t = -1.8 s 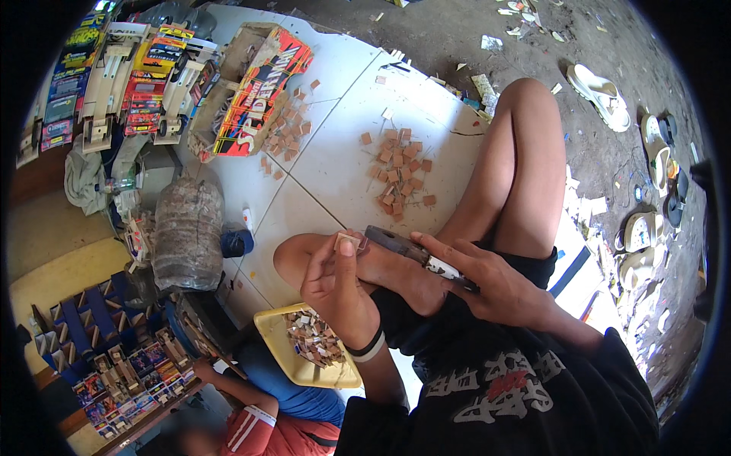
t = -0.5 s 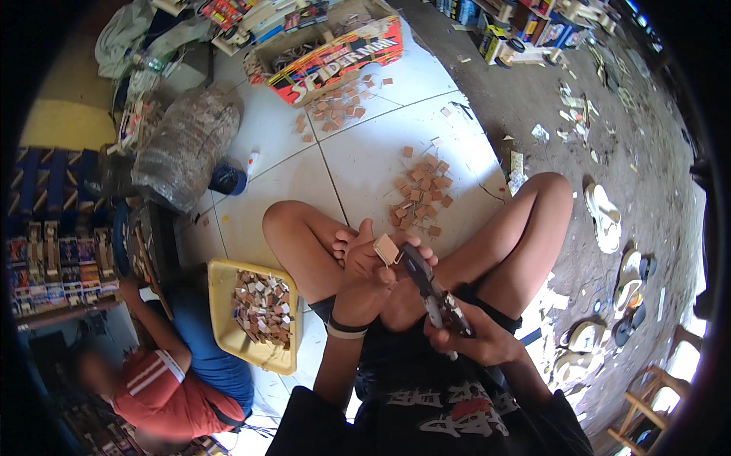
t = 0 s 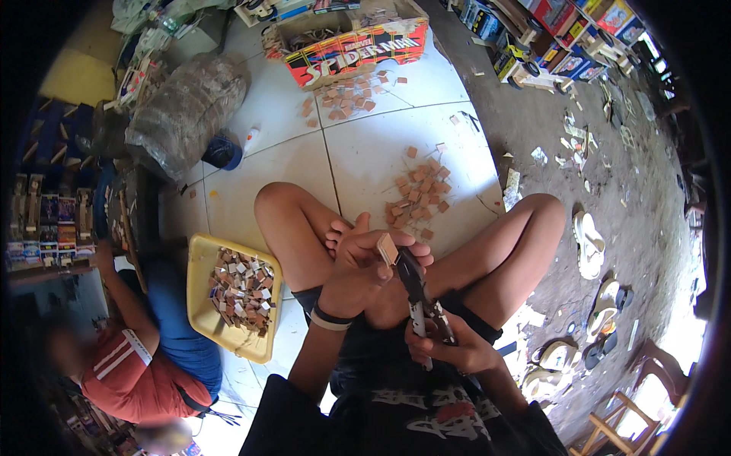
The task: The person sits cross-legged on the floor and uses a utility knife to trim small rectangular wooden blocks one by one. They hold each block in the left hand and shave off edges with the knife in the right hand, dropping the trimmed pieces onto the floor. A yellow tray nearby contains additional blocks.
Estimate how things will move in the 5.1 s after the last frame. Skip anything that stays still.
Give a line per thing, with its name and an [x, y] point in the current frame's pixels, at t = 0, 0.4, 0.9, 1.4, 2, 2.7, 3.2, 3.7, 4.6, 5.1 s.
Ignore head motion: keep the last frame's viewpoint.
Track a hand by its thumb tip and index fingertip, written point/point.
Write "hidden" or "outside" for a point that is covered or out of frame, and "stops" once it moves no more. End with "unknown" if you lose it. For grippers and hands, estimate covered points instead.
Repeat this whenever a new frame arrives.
metal pliers with worn white handles: [420, 301] [428, 295] [427, 295] [425, 295] [425, 309] [414, 301] [415, 288] [417, 288] [405, 293] [463, 267]
small wooden block with wire: [388, 249] [395, 237] [393, 236] [389, 238] [398, 247] [369, 260] [366, 230] [380, 249] [369, 260] hidden
left hand: [389, 272]/[407, 235] [395, 253]/[414, 227] [389, 251]/[413, 225] [385, 251]/[410, 224] [396, 266]/[414, 252] [378, 272]/[381, 269] [362, 245]/[375, 239] [388, 263]/[387, 247] [378, 273]/[374, 262] [370, 181]/[364, 165]
right hand: [418, 347]/[411, 331] [424, 338]/[417, 320] [423, 340]/[415, 324] [421, 339]/[412, 319] [429, 346]/[419, 345] [420, 318]/[416, 269] [414, 329]/[411, 275] [415, 330]/[399, 314] [403, 315]/[405, 295] [450, 294]/[460, 270]

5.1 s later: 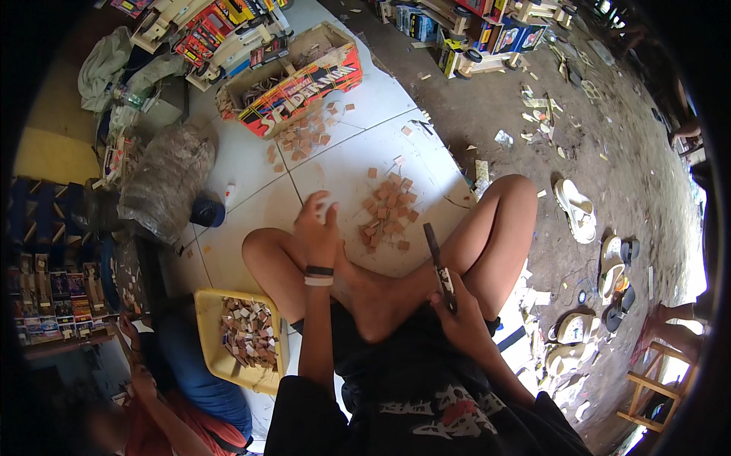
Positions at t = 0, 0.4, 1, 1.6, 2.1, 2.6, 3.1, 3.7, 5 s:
metal pliers with worn white handles: [440, 268] [434, 273] [414, 275] [412, 275] [410, 275] [399, 287] [400, 274] [409, 274] [404, 304]
small wooden block with wire: hidden hidden [374, 236] [375, 238] [373, 240] [365, 241] [356, 237] [349, 235] [355, 260]
left hand: [338, 210]/[330, 197] [368, 215]/[368, 207] [374, 243]/[372, 227] [374, 244]/[372, 230] [373, 244]/[372, 231] [373, 245]/[364, 231] [358, 239]/[356, 228] [351, 241]/[354, 228] [361, 272]/[380, 257]
right hand: [433, 297]/[438, 271] [429, 303]/[432, 277] [409, 308]/[413, 278] [407, 309]/[411, 281] [407, 311]/[410, 284] [396, 328]/[396, 290] [412, 308]/[411, 261] [416, 304]/[409, 257] [407, 341]/[394, 285]

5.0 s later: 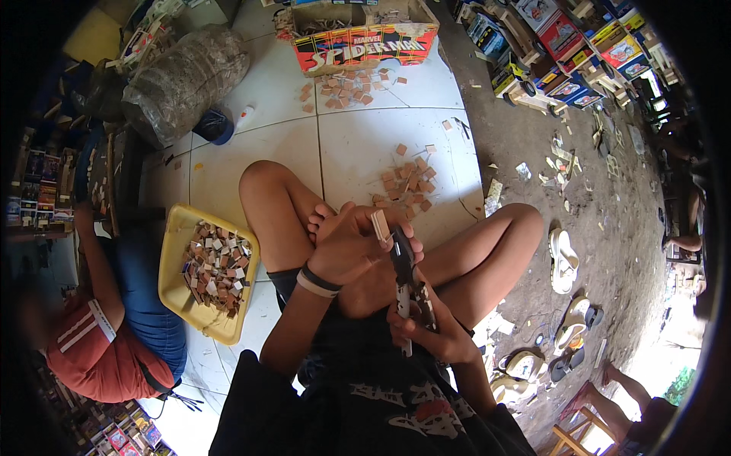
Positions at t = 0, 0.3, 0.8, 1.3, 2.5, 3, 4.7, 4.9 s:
metal pliers with worn white handles: [408, 287] [406, 284] [406, 280] [407, 277] [400, 279] [433, 260] [436, 255] [439, 252]
small wooden block with wire: [380, 226] [380, 230] [386, 210] [384, 221] [381, 229] [379, 222] hidden hidden
left hand: [386, 240]/[404, 231] [382, 248]/[400, 234] [378, 220]/[388, 221] [384, 226]/[384, 225] [381, 237]/[389, 227] [383, 224]/[381, 216] [422, 211]/[419, 200] [423, 212]/[421, 202]
right hand: [402, 325]/[401, 265] [404, 307]/[411, 259] [399, 318]/[407, 266] [399, 311]/[409, 259] [372, 305]/[373, 311] [414, 283]/[416, 270] [416, 282]/[432, 248] [421, 279]/[434, 248]

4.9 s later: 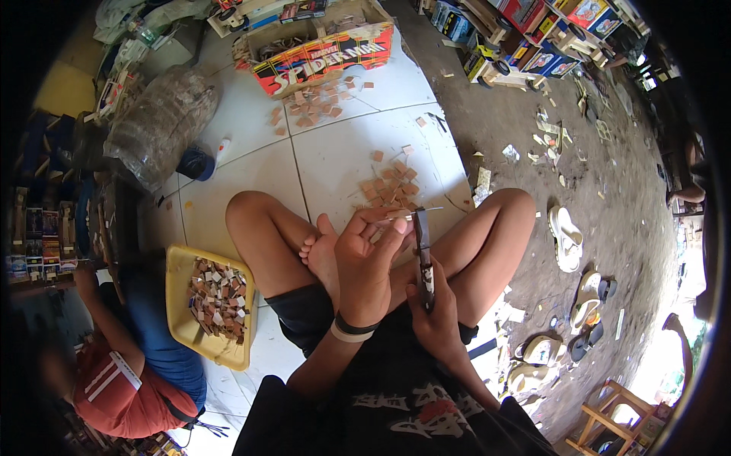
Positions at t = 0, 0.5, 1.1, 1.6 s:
small wooden block with wire: [396, 214] [393, 222] [360, 197] [366, 205]
left hand: [396, 221]/[395, 210] [394, 226]/[390, 210] [364, 204]/[363, 192] [371, 210]/[371, 202]
right hand: [410, 285]/[419, 253] [412, 285]/[418, 255] [426, 284]/[440, 235] [418, 292]/[425, 243]

